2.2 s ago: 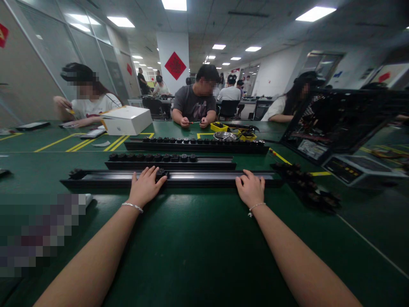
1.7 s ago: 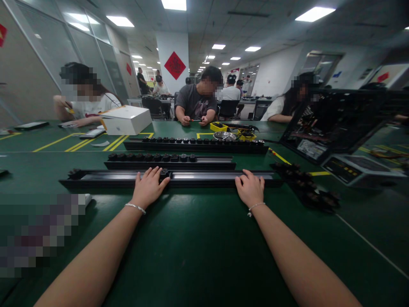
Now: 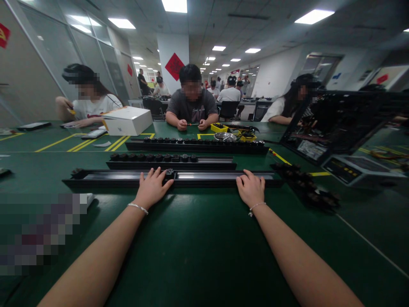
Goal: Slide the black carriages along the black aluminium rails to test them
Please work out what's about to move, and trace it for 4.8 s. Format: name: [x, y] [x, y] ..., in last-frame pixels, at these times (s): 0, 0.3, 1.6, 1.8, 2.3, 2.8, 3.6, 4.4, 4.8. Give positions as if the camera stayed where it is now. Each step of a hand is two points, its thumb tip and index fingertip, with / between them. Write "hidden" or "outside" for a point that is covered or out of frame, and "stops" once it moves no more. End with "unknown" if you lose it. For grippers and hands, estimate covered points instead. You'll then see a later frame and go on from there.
black carriage block: [170, 174] [170, 174] [175, 174] [176, 174] [179, 175] [180, 175] [181, 174] [183, 174] [184, 174]
left hand: [172, 180]/[166, 171] [172, 181]/[167, 171] [175, 183]/[171, 173] [175, 183]/[172, 175] [176, 185]/[175, 176] [175, 185]/[176, 176] stops

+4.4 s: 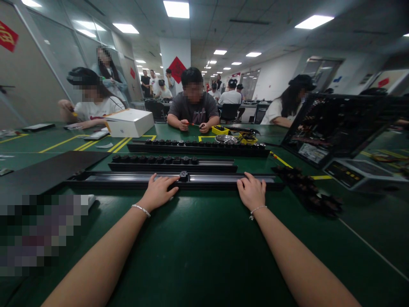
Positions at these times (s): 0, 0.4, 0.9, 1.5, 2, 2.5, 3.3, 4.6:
black carriage block: [184, 177] [185, 177] [185, 177] [187, 176] [188, 176] [190, 176] [193, 176] [194, 177]
left hand: [177, 187]/[179, 178] [178, 188]/[180, 178] [183, 186]/[181, 179] [183, 189]/[182, 178] [183, 189]/[184, 178] [185, 189]/[186, 178] [186, 191]/[187, 178] [186, 193]/[188, 180]
right hand: [239, 181]/[238, 183] [239, 181]/[238, 183] [239, 180]/[238, 184] [238, 180]/[238, 183] [239, 181]/[238, 183] [239, 182]/[239, 184] [227, 187]/[226, 182] [206, 190]/[198, 181]

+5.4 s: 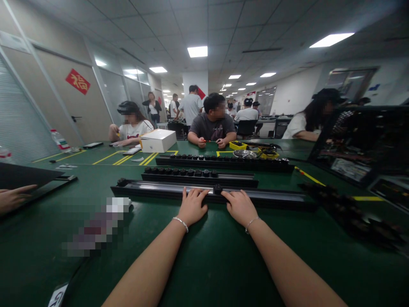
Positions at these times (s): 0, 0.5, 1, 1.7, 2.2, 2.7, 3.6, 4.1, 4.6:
black carriage block: [217, 189] [221, 189] [222, 189] [225, 189] [228, 190] [232, 189] [234, 190] [237, 190] [238, 190]
right hand: [229, 203]/[221, 194] [232, 203]/[225, 194] [233, 203]/[225, 194] [234, 202]/[228, 194] [236, 201]/[232, 195] [227, 190]/[233, 185] [231, 191]/[235, 184] [233, 192]/[237, 184] [235, 192]/[239, 184]

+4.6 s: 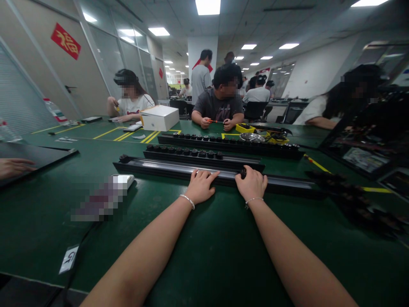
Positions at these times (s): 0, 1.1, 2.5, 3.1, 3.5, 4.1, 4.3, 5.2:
black carriage block: [243, 173] [246, 173] [254, 174] [260, 175] [262, 176] [268, 176] [271, 177] [278, 178]
right hand: [240, 175]/[244, 167] [243, 175]/[248, 167] [251, 177]/[256, 168] [257, 177]/[261, 169] [259, 177]/[263, 169] [265, 178]/[268, 170] [267, 178]/[270, 170] [273, 179]/[278, 171]

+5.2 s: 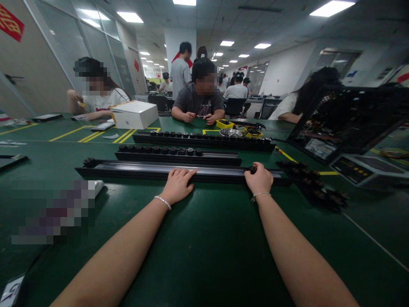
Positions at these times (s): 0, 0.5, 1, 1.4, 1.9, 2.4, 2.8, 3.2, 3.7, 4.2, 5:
black carriage block: [253, 170] [256, 170] [259, 169] [262, 170] [266, 170] [270, 171] [273, 171] [278, 171] [278, 171] [284, 171] [293, 173]
right hand: [249, 172]/[253, 164] [253, 172]/[257, 165] [255, 172]/[259, 165] [257, 172]/[261, 166] [261, 172]/[265, 167] [265, 173]/[270, 167] [268, 173]/[272, 167] [272, 173]/[277, 168] [273, 173]/[277, 168] [278, 174]/[282, 168] [286, 174]/[291, 169]

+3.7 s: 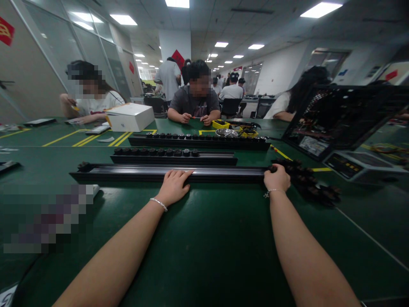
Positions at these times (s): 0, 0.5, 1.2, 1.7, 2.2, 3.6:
black carriage block: [273, 169] [279, 169] [288, 170] [290, 169] [303, 168] hidden
left hand: [188, 185]/[193, 171] [188, 185]/[193, 171] [188, 185]/[193, 172] [188, 184]/[192, 172] [188, 185]/[192, 172] [181, 176]/[181, 164]
right hand: [268, 172]/[272, 166] [274, 172]/[277, 166] [281, 172]/[286, 167] [285, 172]/[289, 165] [298, 168]/[304, 162] [335, 186]/[341, 177]

